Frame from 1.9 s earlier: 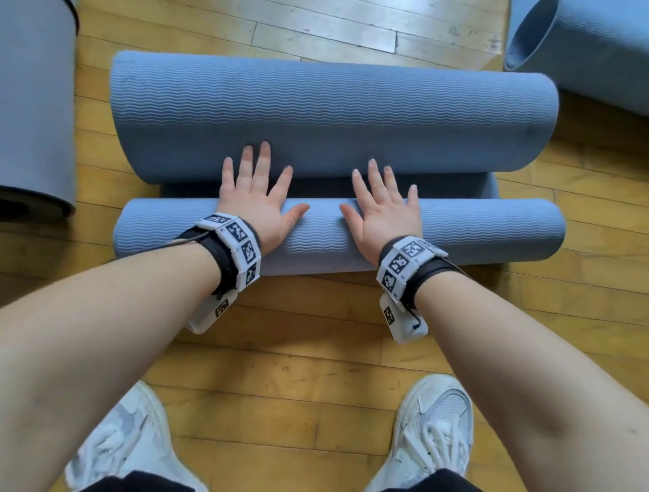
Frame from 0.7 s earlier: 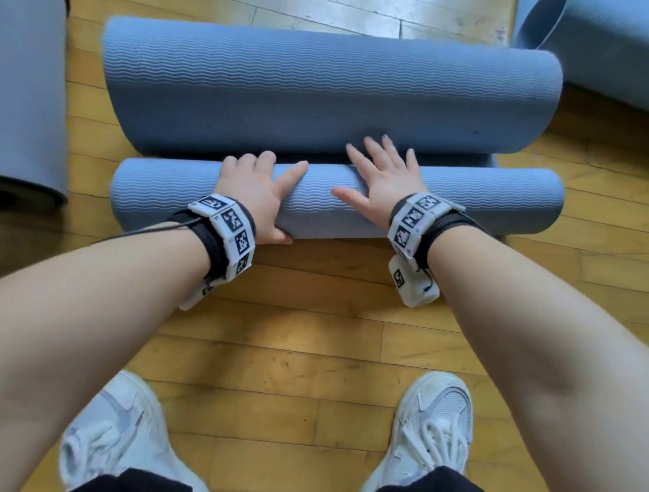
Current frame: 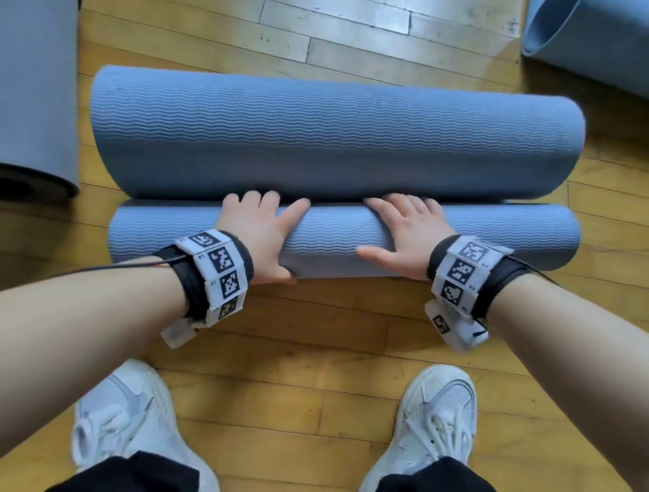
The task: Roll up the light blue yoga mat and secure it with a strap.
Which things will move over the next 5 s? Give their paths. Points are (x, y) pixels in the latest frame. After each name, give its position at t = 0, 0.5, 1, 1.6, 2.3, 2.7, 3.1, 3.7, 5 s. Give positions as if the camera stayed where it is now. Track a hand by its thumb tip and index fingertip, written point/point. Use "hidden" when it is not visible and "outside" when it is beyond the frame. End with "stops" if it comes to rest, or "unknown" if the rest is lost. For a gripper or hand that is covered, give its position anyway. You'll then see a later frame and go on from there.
light blue yoga mat: (341, 208) (342, 193) (341, 178) (339, 165) (339, 194) (340, 209) (339, 193) (339, 174) (328, 195)
left hand: (302, 273)/(305, 195) (314, 203)/(302, 151) (317, 181)/(300, 137) (284, 239)/(300, 153) (278, 261)/(305, 179) (311, 240)/(302, 185) (307, 206)/(294, 156) (303, 164)/(283, 127) (278, 253)/(288, 176)
right hand: (354, 246)/(366, 194) (362, 188)/(374, 158) (362, 163)/(375, 130) (357, 141)/(375, 118) (368, 254)/(357, 179) (348, 227)/(358, 182) (348, 184)/(367, 145) (356, 159)/(366, 127) (368, 251)/(352, 172)

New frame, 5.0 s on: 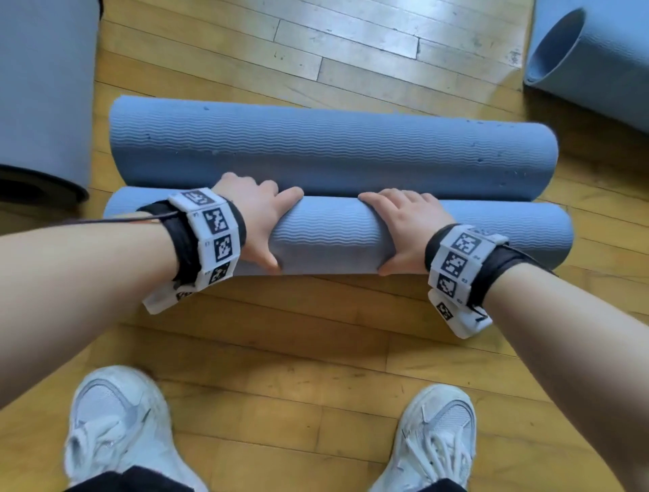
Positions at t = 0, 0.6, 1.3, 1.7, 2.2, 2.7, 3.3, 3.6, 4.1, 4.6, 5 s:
light blue yoga mat: (337, 211) (339, 201) (341, 181) (339, 201) (337, 228) (336, 225) (337, 212) (334, 204) (334, 192) (332, 186) (328, 223)
left hand: (285, 267)/(298, 191) (302, 251)/(294, 157) (280, 244)/(299, 158) (276, 263)/(298, 181) (312, 259)/(297, 203) (313, 238)/(295, 199) (312, 207)/(292, 164) (317, 213)/(297, 174) (323, 180)/(291, 137) (292, 244)/(304, 157) (279, 276)/(299, 196)
right hand: (373, 267)/(360, 189) (353, 192)/(366, 165) (348, 217)/(360, 154) (374, 262)/(360, 183) (359, 283)/(355, 206) (355, 217)/(357, 192) (354, 196)/(362, 170) (353, 178)/(364, 156) (342, 193)/(356, 150) (352, 237)/(346, 161) (346, 271)/(340, 196)

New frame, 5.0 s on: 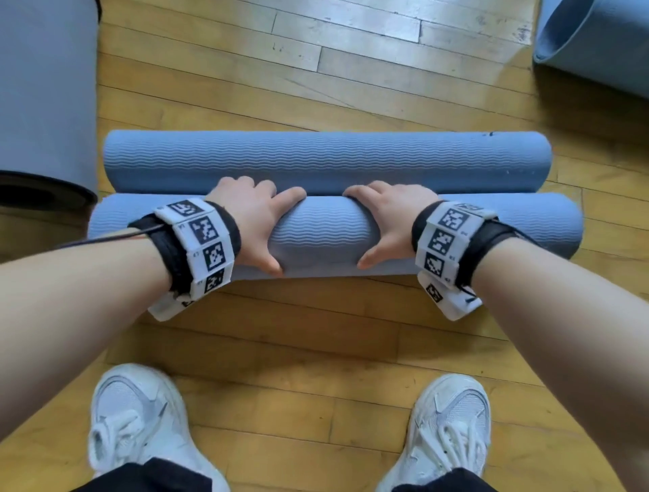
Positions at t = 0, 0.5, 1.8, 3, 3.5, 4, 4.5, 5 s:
light blue yoga mat: (333, 216) (332, 208) (330, 190) (339, 226) (342, 209) (346, 200) (346, 183) (341, 175)
left hand: (286, 270)/(302, 190) (293, 224)/(277, 178) (317, 205)/(290, 144) (294, 280)/(307, 195) (329, 211)/(300, 162) (326, 214)/(303, 162) (321, 190)/(292, 136) (293, 233)/(297, 140)
right hand: (352, 263)/(344, 187) (338, 187)/(351, 157) (337, 160)/(352, 135) (353, 269)/(349, 194) (346, 184)/(355, 162) (347, 167)/(358, 149) (345, 184)/(356, 139) (371, 226)/(354, 140)

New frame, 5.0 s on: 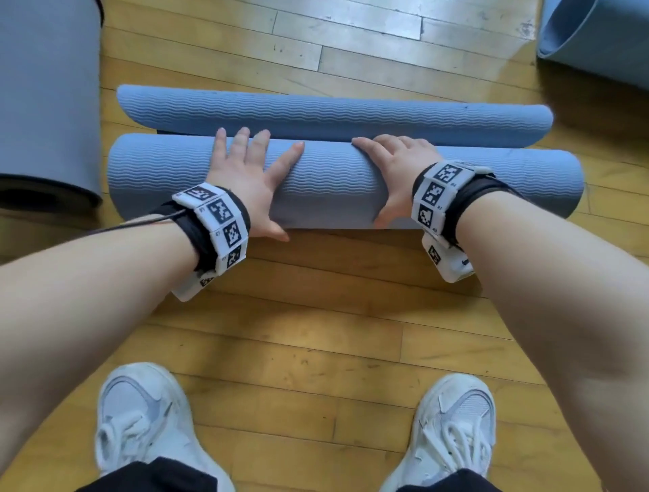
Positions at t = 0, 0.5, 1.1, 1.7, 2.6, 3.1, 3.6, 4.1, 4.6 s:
light blue yoga mat: (343, 174) (348, 230) (353, 217) (351, 192) (356, 239) (363, 212) (375, 209) (486, 284) (527, 323)
left hand: (295, 233)/(298, 140) (289, 279)/(305, 192) (290, 256)/(304, 166) (296, 177)/(288, 126) (291, 271)/(316, 185) (324, 243)/(342, 172) (331, 241)/(364, 162) (456, 315)/(495, 239) (511, 343)/(582, 288)
right hand: (374, 226)/(355, 140) (374, 275)/(364, 196) (358, 190)/(371, 159) (365, 185)/(382, 143) (388, 275)/(373, 190) (400, 220)/(402, 174) (436, 253)/(423, 171) (595, 366)/(606, 303) outside

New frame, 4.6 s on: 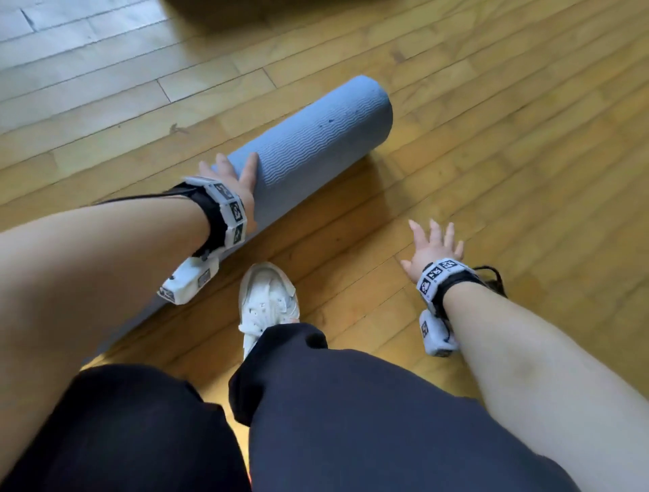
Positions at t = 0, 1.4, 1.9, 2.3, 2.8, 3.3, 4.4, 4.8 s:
light blue yoga mat: (243, 201) (253, 195) (242, 186) (193, 202) outside hidden hidden hidden
black elastic loop strap: (491, 278) (374, 221) (334, 196) (289, 145) hidden hidden hidden hidden
left hand: (248, 222)/(251, 150) (269, 228)/(257, 146) (257, 214)/(246, 141) (212, 213)/(178, 129) outside unknown
right hand: (403, 260)/(413, 221) (388, 223)/(384, 218) (348, 190)/(341, 188) (306, 140)/(305, 134) unknown

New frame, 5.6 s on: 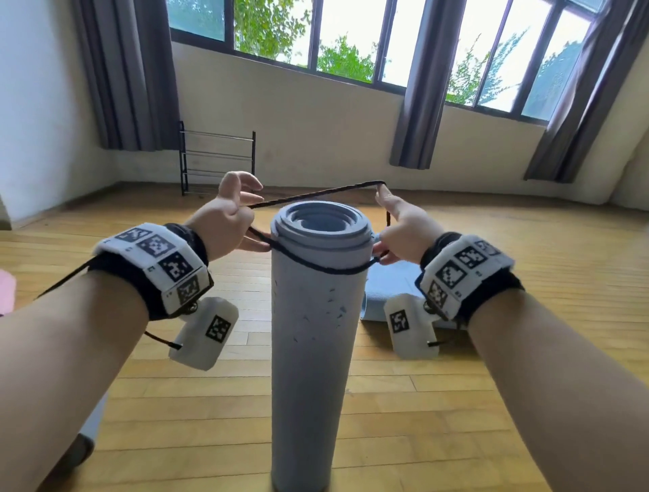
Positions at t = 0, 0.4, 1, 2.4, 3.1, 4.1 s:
light blue yoga mat: (312, 375) (312, 371) (304, 366) (295, 348) (295, 350) (301, 347)
black elastic loop strap: (322, 231) (314, 265) (309, 258) (294, 290) (295, 305) (301, 331)
left hand: (243, 214)/(260, 189) (248, 224)/(262, 204) (305, 249)/(266, 193) (286, 296)/(256, 257) (285, 287)/(248, 258) (289, 306)/(253, 268)
right hand: (388, 237)/(376, 182) (372, 249)/(349, 242) (359, 206)/(332, 208) (296, 293)/(314, 265) (305, 280)/(346, 245) (313, 308)/(354, 261)

